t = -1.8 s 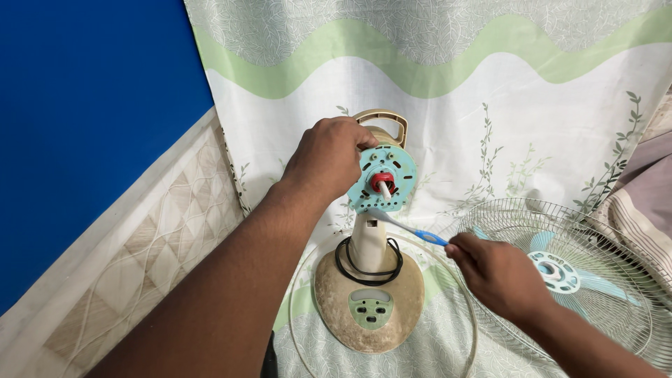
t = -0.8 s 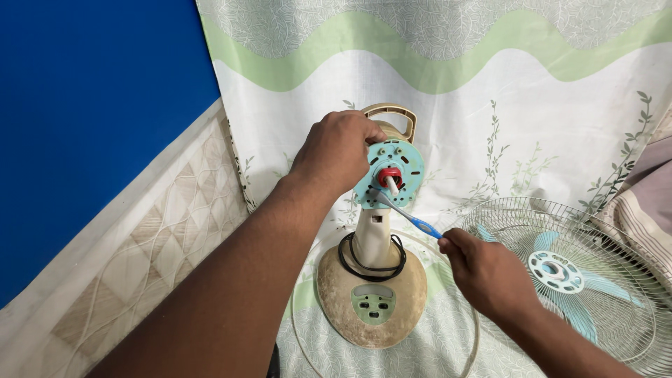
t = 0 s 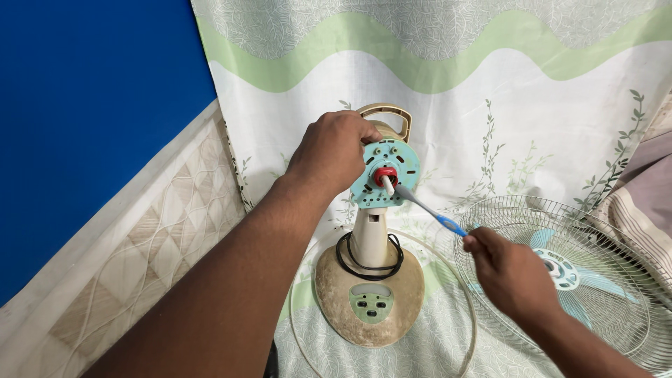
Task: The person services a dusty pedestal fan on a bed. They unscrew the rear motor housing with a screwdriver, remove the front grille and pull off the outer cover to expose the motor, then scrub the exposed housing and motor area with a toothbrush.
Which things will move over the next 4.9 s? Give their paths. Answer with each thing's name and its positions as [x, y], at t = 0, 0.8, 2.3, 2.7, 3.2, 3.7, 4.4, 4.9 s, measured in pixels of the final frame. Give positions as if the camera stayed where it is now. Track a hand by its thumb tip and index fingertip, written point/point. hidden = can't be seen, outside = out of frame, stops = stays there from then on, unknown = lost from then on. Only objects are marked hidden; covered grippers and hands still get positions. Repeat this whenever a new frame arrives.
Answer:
blue and white toothbrush: [443, 220] [428, 190] [448, 231] [421, 240] [405, 250] [419, 225] [464, 190] [431, 158]
right hand: [467, 239]/[472, 249] [452, 206]/[458, 220] [472, 253]/[477, 262] [449, 257]/[455, 260] [435, 263]/[433, 261] [447, 244]/[449, 245] [482, 216]/[470, 238] [458, 182]/[453, 192]

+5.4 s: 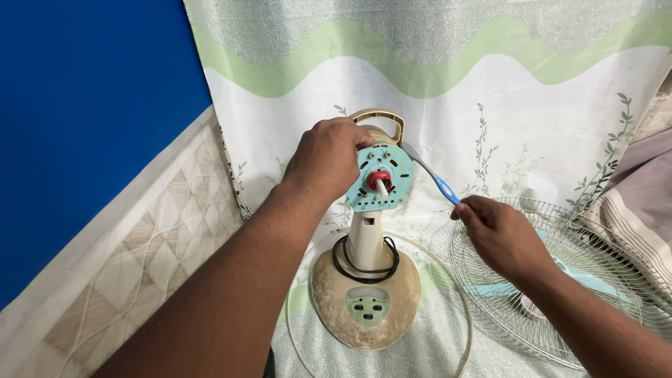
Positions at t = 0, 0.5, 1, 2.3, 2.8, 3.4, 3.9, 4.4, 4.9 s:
blue and white toothbrush: [441, 184] [446, 171] [449, 169] [449, 172] [442, 170] [457, 176] [449, 190] [412, 146] [391, 104]
left hand: [350, 150]/[371, 141] [349, 151]/[370, 141] [349, 153]/[371, 141] [350, 151]/[372, 140] [349, 152]/[372, 141] [349, 151]/[372, 140] [354, 153]/[352, 145] [346, 170]/[342, 158] [344, 171]/[345, 159]
right hand: [460, 208]/[459, 219] [473, 193]/[475, 195] [475, 186]/[479, 202] [476, 196]/[477, 199] [468, 192]/[468, 200] [477, 191]/[468, 208] [465, 203]/[462, 226] [450, 162]/[441, 153] [418, 79]/[416, 76]

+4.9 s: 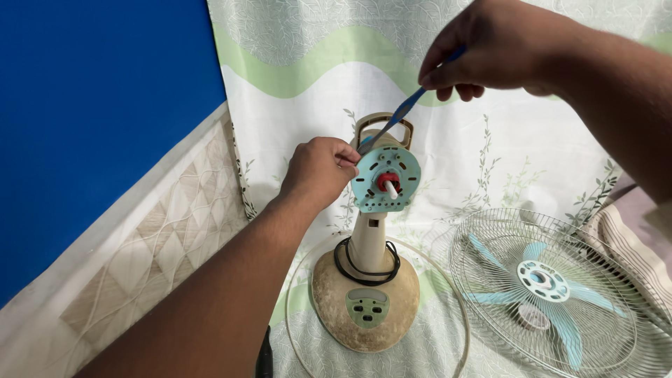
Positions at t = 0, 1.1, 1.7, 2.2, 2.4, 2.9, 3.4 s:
blue and white toothbrush: [405, 108] [375, 89] [370, 96] [369, 83] [364, 87] [362, 26] [403, 103]
right hand: [433, 85]/[431, 83] [384, 57]/[384, 59] [377, 66]/[379, 69] [375, 48]/[374, 50] [366, 56]/[364, 56] outside [426, 82]/[422, 79]

